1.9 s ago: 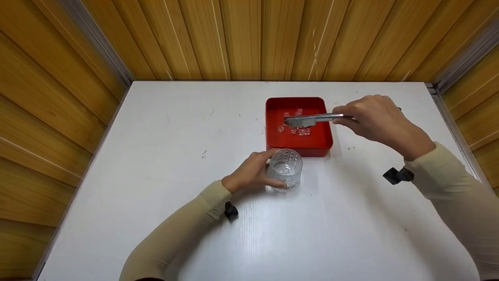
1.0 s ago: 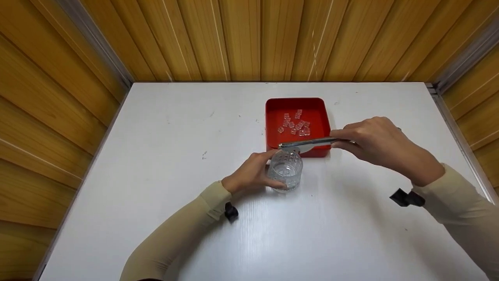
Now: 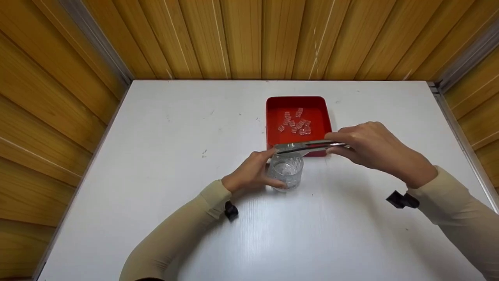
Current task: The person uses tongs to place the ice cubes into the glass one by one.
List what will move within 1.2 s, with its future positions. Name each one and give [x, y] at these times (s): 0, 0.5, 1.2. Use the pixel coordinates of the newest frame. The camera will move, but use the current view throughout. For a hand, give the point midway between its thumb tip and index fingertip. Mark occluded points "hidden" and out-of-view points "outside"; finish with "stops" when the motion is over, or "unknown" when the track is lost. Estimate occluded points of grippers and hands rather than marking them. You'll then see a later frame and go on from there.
metal tongs: [322, 145] [325, 139] [326, 117]
right hand: [331, 152] [336, 146] [337, 125]

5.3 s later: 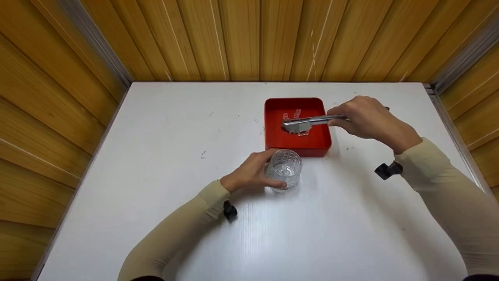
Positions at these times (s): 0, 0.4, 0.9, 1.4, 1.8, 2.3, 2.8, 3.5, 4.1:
metal tongs: [324, 119] [325, 128] [325, 141] [323, 143] [323, 143] [322, 143] [323, 141] [324, 122] [325, 103]
clear ice cube: [286, 127] [285, 137] [284, 149] [283, 152] [283, 153] hidden hidden hidden hidden
right hand: [334, 127] [334, 135] [334, 148] [333, 151] [332, 151] [332, 151] [333, 148] [334, 130] [332, 112]

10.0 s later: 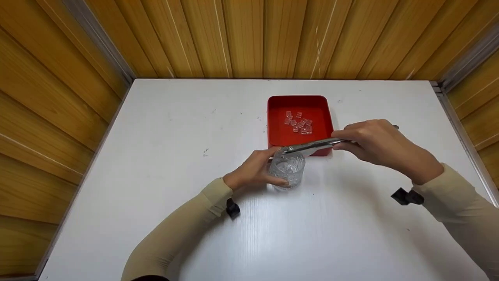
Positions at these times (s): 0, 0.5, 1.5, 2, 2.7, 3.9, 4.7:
metal tongs: [329, 142] [329, 142] [330, 124] [334, 119] [336, 121] stops
right hand: [337, 150] [336, 149] [342, 132] [346, 127] [346, 130] stops

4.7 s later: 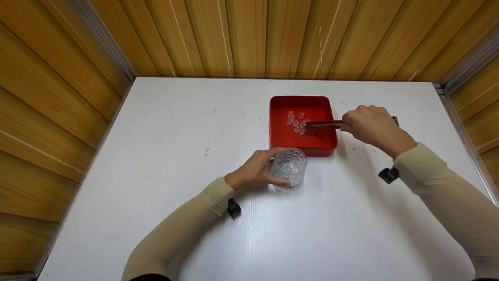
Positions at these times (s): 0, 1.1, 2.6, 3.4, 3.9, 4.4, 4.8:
metal tongs: [340, 124] [340, 120] [336, 121] [335, 127] [332, 134] [328, 142] [327, 145]
clear ice cube: [310, 129] [308, 125] [298, 125] [294, 131] [290, 138] [286, 147] [285, 150]
right hand: [349, 134] [349, 130] [349, 130] [347, 136] [341, 140] [338, 147] [336, 152]

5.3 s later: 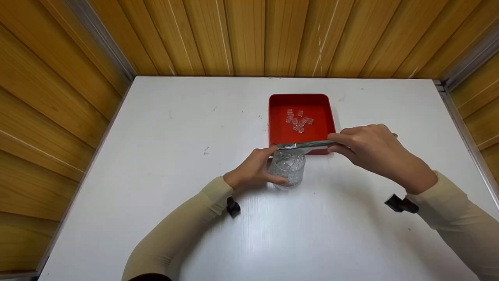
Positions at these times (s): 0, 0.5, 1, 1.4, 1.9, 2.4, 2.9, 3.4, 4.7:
metal tongs: [324, 144] [323, 145] [323, 146] [323, 146] [324, 141] [327, 132] [328, 122] [331, 120] [333, 124]
right hand: [333, 150] [332, 152] [332, 153] [332, 152] [334, 146] [336, 137] [334, 130] [339, 129] [341, 133]

